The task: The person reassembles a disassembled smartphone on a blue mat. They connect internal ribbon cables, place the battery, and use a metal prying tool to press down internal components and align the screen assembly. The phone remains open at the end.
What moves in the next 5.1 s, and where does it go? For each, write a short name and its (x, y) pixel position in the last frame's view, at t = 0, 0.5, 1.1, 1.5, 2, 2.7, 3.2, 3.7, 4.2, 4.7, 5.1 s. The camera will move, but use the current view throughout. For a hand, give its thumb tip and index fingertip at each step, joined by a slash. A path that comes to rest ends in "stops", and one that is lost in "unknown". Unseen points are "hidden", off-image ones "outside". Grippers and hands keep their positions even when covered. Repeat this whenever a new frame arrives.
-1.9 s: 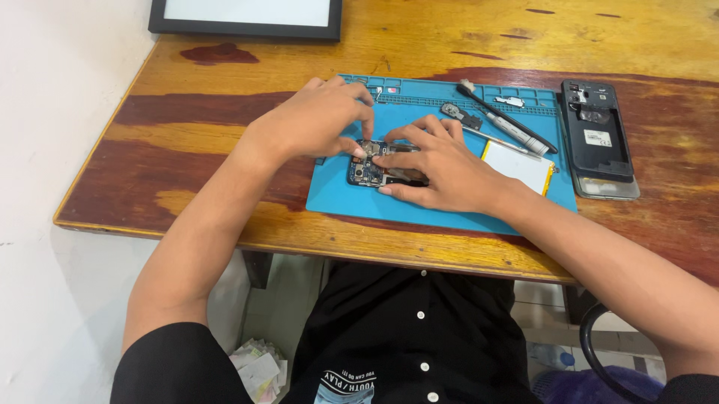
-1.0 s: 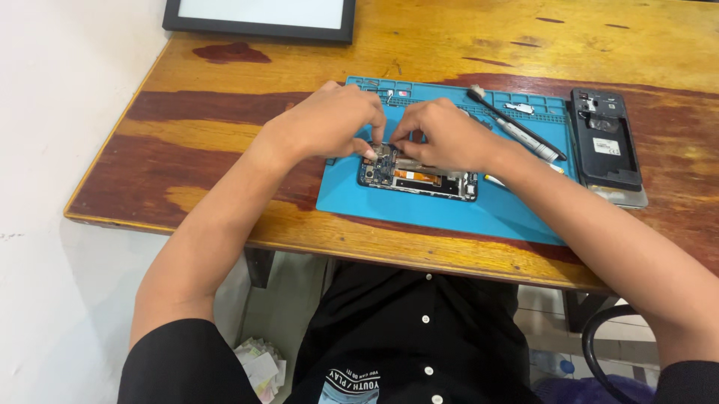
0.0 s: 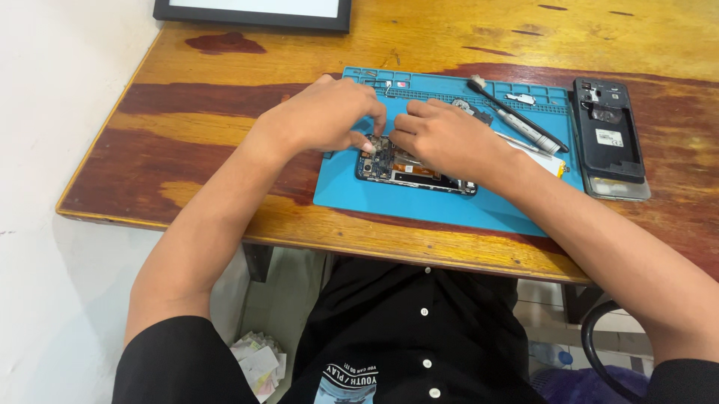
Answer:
white phone battery with yellow edges: (539, 164) (539, 164) (539, 164) (539, 164) (539, 164) (539, 164) (526, 153) (456, 146) (452, 135) (444, 98) (415, 127)
left hand: (369, 153)/(374, 134) (368, 152)/(379, 123) (369, 153)/(378, 136) (375, 153)/(376, 135) (387, 156)/(372, 138) (391, 181)/(363, 137) (393, 182)/(362, 137) (388, 184)/(349, 144) (392, 181)/(352, 144) (394, 181)/(361, 140) (398, 178)/(354, 143)
right hand: (413, 152)/(400, 140) (407, 147)/(398, 140) (410, 161)/(396, 148) (420, 181)/(397, 172) (437, 207)/(431, 184) (538, 188)/(547, 141) (529, 203)/(536, 127) (518, 161)/(507, 113) (478, 164)/(462, 100) (440, 124)/(476, 60) (432, 113)/(431, 70)

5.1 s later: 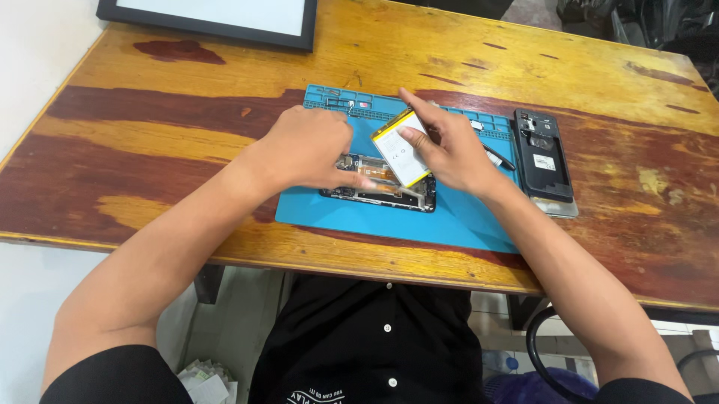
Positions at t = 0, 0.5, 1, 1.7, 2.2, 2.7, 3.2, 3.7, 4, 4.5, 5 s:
white phone battery with yellow edges: (404, 149) (395, 174) (392, 178) (392, 179) (390, 182) (389, 180) (388, 184) (389, 182) (388, 187) stops
left hand: (368, 194)/(325, 158) (347, 215)/(338, 150) (349, 206)/(335, 151) (349, 207)/(367, 144) (347, 203)/(355, 147) (341, 203)/(341, 152) (342, 201)/(344, 153) (342, 199)/(348, 144) (341, 201)/(348, 144) (340, 201)/(346, 145) (338, 203)/(342, 150)
right hand: (401, 133)/(401, 93) (385, 158)/(374, 134) (380, 187)/(375, 156) (388, 199)/(377, 171) (374, 194)/(370, 164) (371, 185)/(363, 161) (371, 176)/(363, 159) (372, 177)/(363, 160) (372, 177)/(364, 162) (377, 178)/(357, 162) (379, 178)/(363, 159)

